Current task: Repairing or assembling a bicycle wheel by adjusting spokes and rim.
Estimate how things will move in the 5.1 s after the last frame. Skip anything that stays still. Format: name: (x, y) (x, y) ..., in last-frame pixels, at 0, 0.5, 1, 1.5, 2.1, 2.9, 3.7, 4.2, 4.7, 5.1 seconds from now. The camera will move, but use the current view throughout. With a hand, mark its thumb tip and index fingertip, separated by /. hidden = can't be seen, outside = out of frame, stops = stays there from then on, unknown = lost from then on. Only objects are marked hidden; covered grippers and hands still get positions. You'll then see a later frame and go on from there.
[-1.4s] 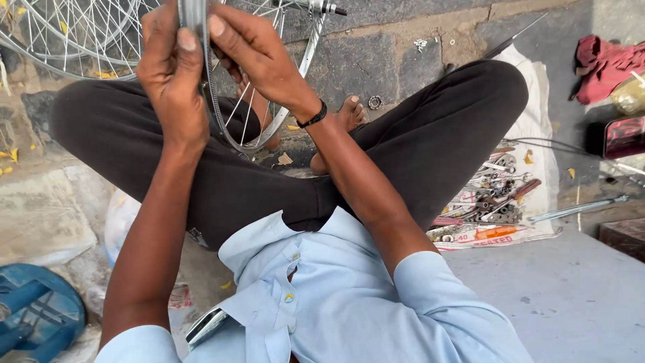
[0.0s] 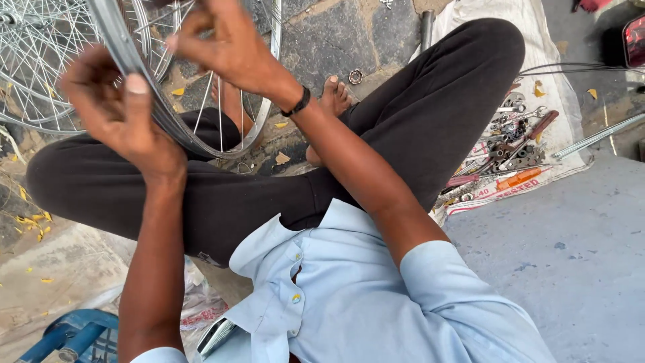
silver spoked bicycle wheel: (192, 61) (160, 25) (170, 15) (158, 17) outside outside (84, 88) (124, 78) (161, 83) (185, 88)
left hand: (137, 91)/(164, 85) (162, 34)/outside (160, 42)/outside (150, 22)/outside (157, 60)/(80, 15) (178, 68)/(123, 17) (175, 108)/(109, 67) (84, 85)/(67, 40) (105, 82)/(102, 50) (116, 75)/(112, 43)
right hand: (188, 33)/(183, 17) outside outside outside outside outside (102, 82)/(34, 48) (158, 64)/(144, 57) (136, 78)/(118, 69) (155, 85)/(130, 42)

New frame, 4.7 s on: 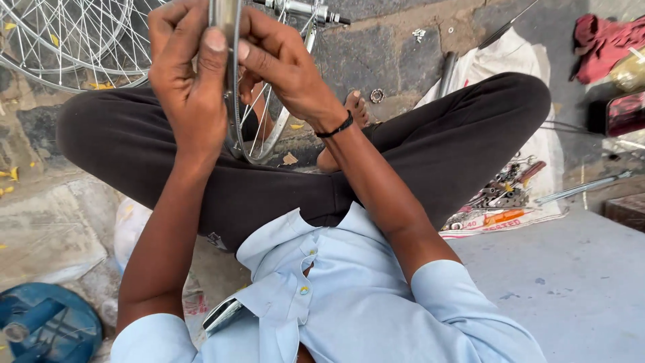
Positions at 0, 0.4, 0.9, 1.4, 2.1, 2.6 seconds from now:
silver spoked bicycle wheel: (264, 55) (274, 66) (273, 56) outside outside (283, 59)
left hand: (219, 39)/(218, 7) (228, 35)/(224, 4) (293, 127)/(260, 72) (343, 44)/outside (345, 58)/(311, 8) (351, 81)/(307, 41)
right hand: (247, 43)/(221, 30) (253, 55)/(233, 8) (292, 11)/(271, 17) (431, 41)/(431, 42) outside (308, 50)/(315, 49)

